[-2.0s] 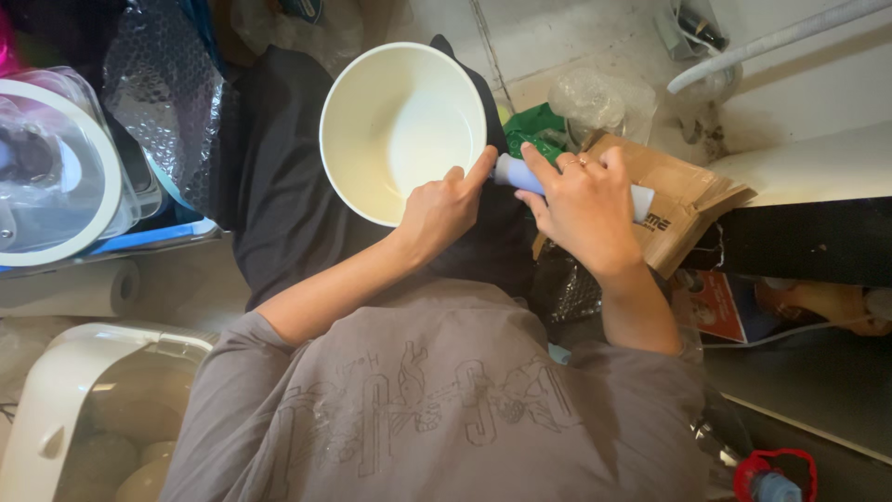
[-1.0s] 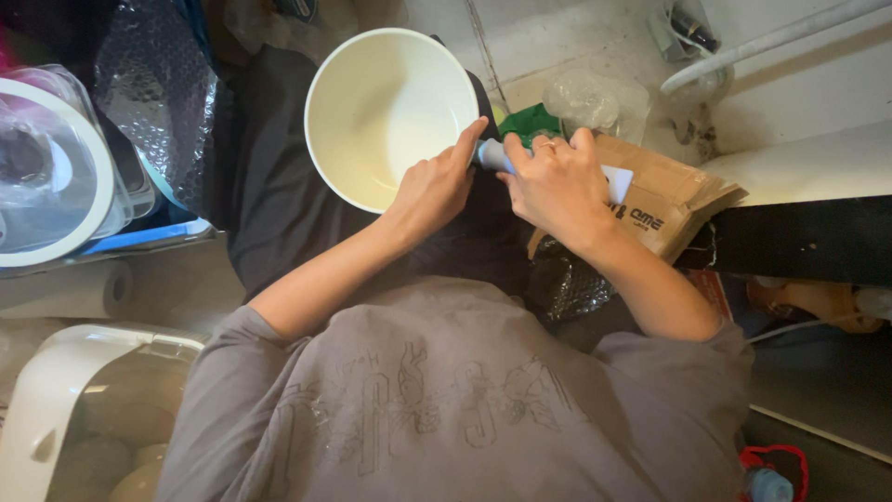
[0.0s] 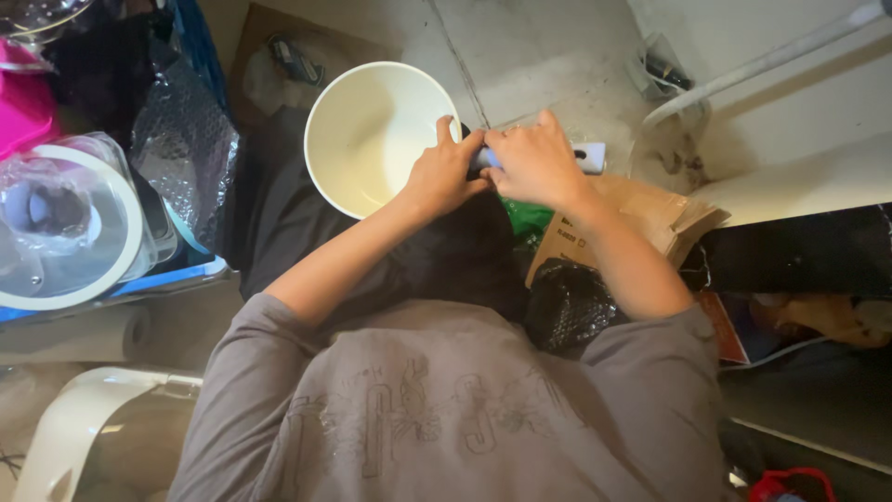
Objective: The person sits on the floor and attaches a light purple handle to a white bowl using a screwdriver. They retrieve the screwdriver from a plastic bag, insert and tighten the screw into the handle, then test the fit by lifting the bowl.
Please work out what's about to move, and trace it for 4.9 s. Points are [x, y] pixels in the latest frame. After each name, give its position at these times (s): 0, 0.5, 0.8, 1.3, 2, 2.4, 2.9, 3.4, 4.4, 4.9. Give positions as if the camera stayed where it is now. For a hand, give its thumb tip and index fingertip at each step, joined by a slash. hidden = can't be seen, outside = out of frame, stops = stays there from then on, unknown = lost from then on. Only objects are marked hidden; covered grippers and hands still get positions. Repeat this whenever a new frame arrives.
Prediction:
white bowl: [382, 138] [386, 126] [390, 127] [390, 123] [385, 119] [379, 123] [411, 69] [426, 109] [399, 138] [375, 155]
light purple handle: [537, 159] [526, 158] [540, 166] [541, 161] [540, 155] [533, 168] [573, 133] [564, 164] [540, 200] [534, 210]
left hand: [489, 183]/[484, 132] [489, 169]/[482, 145] [489, 169]/[482, 150] [492, 164]/[492, 137] [478, 156]/[485, 132] [467, 165]/[477, 141] [505, 128]/[518, 91] [507, 160]/[518, 130] [474, 194]/[497, 168] [454, 198]/[476, 175]
right hand: [489, 174]/[493, 150] [503, 190]/[522, 125] [565, 178]/[563, 147] [563, 168]/[564, 145] [562, 155]/[575, 121] [604, 144]/[611, 115] outside outside [715, 243]/[696, 294] [656, 124]/[617, 106]

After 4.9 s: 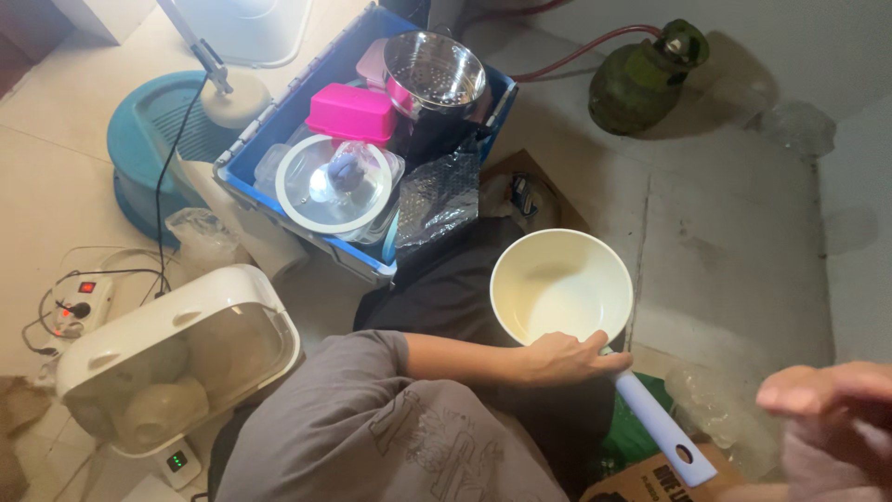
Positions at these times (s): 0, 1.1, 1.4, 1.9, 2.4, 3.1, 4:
white bowl: [560, 289] [567, 259] [556, 236] [545, 209] [558, 206] [586, 218] [565, 218]
light purple handle: [661, 425] [623, 337] [571, 319] [562, 329] [550, 300] [534, 185] [500, 176]
green bag: [630, 425] [630, 425] [630, 425] [630, 425] [630, 425] [630, 425] [815, 485]
left hand: [596, 362]/[627, 360] [590, 328]/[610, 300] [565, 303]/[584, 280] [555, 288]/[571, 259] [562, 280]/[570, 245] [572, 229]/[576, 202] [553, 222]/[549, 203]
right hand: [847, 441]/[813, 401] [569, 329]/[631, 279] [557, 291]/[628, 248] [536, 290]/[625, 219] [562, 295]/[645, 223] [608, 379]/[626, 373] [659, 444]/[721, 496]

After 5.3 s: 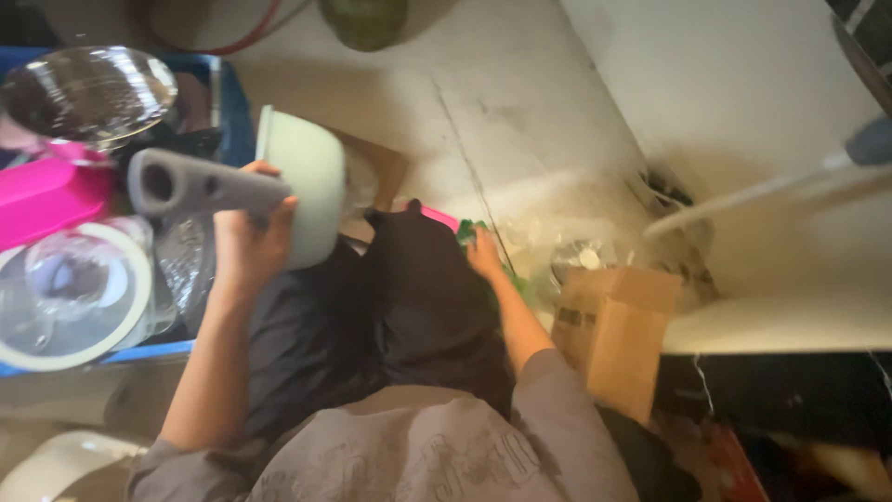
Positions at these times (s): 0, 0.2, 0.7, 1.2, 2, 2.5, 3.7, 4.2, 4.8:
white bowl: [300, 181] [292, 188] [288, 195] [305, 195] [332, 189] [337, 194] [330, 196] stops
light purple handle: [206, 185] [243, 204] [347, 262] [361, 269] [336, 232] [342, 238] [361, 242] stops
green bag: [488, 254] [453, 272] [416, 275] [408, 264] stops
clear plastic bag of tools: hidden hidden hidden hidden [451, 303] [471, 307] [425, 324] [433, 318] [417, 318]
left hand: [293, 200]/[274, 177] [296, 216]/[280, 191] [333, 249]/[329, 219] [343, 250]/[346, 223] [349, 246]/[348, 202] [357, 250]/[353, 208] [367, 252]/[353, 208] stops
right hand: [461, 235]/[463, 220] [444, 272]/[456, 258] [478, 254]/[471, 250] [551, 182]/[541, 192] [639, 154]/[579, 144] [572, 229]/[572, 210] [411, 325]/[407, 297] [419, 319]/[413, 301] [403, 301]/[407, 281]

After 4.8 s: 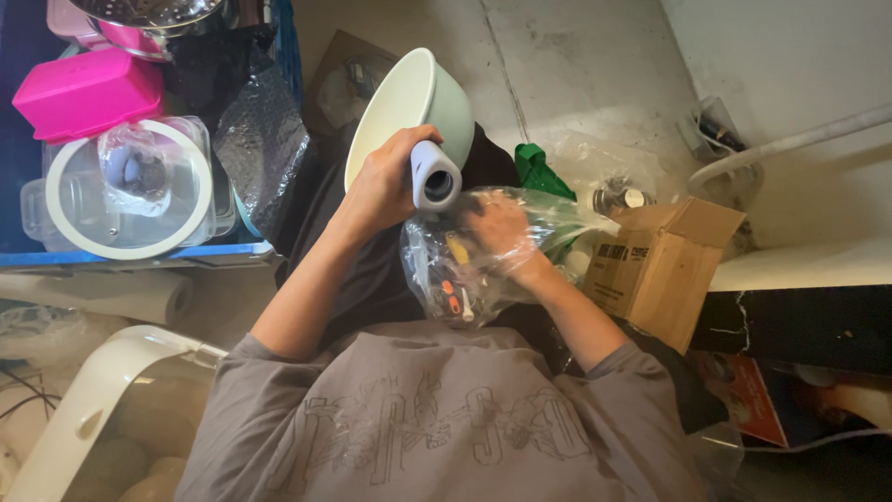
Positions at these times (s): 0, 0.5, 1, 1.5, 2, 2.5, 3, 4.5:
white bowl: [410, 114] [406, 117] [408, 124] [406, 124] [408, 125] [420, 133] [421, 139] [425, 144]
light purple handle: [435, 174] [433, 175] [435, 183] [443, 222] [443, 215] [477, 206] [490, 221] [490, 226]
clear plastic bag of tools: [488, 254] [469, 262] [471, 267] [480, 257] [485, 250] [489, 244] stops
screwdriver: hidden hidden hidden hidden hidden [698, 275] [574, 263] [533, 235]
left hand: [440, 187]/[435, 134] [433, 184]/[433, 136] [434, 193]/[435, 144] [430, 200]/[440, 164] [434, 198]/[443, 161] [454, 196]/[464, 160] [459, 208]/[472, 170] [458, 211]/[475, 177]
right hand: [460, 240]/[466, 220] [429, 288]/[416, 261] [420, 285]/[408, 267] [426, 275]/[418, 258] [443, 269]/[431, 260] [752, 278]/[762, 270] [583, 277]/[575, 264] [558, 251]/[548, 240]

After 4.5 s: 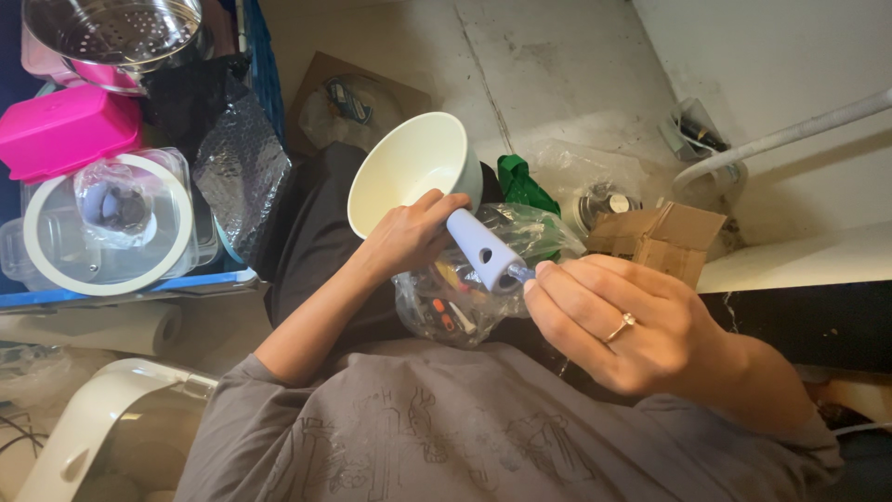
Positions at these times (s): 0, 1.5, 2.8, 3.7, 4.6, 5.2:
light purple handle: [482, 250] [471, 255] [454, 255] stops
screwdriver: [524, 275] [511, 289] [479, 279] hidden hidden hidden
right hand: [549, 289]/[539, 280] [536, 309]/[525, 297] [492, 312]/[473, 284] [503, 329]/[475, 295] stops

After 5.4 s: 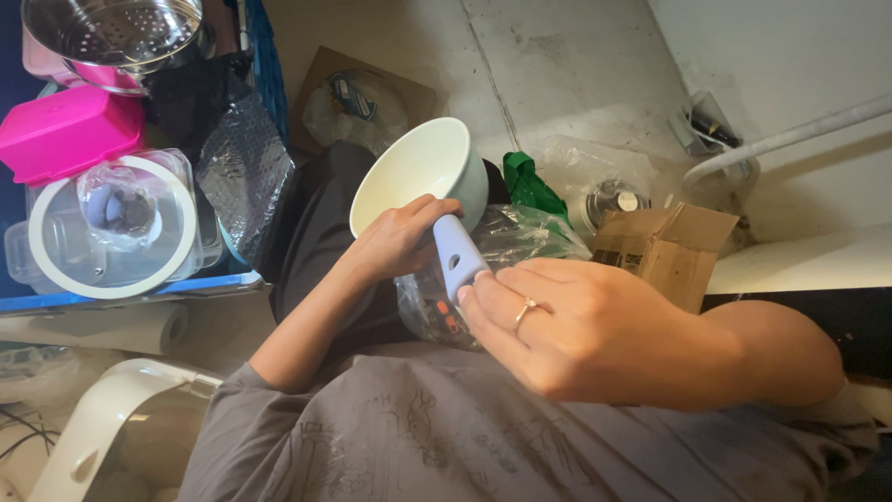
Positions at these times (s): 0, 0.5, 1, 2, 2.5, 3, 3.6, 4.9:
white bowl: [418, 176] [418, 175] [417, 175] [416, 176] [416, 176] [418, 174] [418, 153] [422, 158]
light purple handle: [459, 257] [459, 257] [460, 258] [460, 257] [457, 256] [452, 253] [467, 234] [462, 233]
left hand: [440, 241]/[458, 210] [439, 242]/[456, 211] [440, 242]/[457, 211] [437, 243]/[456, 212] [440, 242]/[456, 213] [438, 242]/[454, 210] [451, 217]/[457, 181] [447, 222]/[458, 184]
right hand: [506, 327]/[479, 295] [508, 322]/[477, 291] [511, 327]/[480, 296] [509, 329]/[482, 299] [507, 325]/[476, 294] [482, 319]/[467, 293] [505, 298]/[497, 284] [471, 285]/[475, 260]

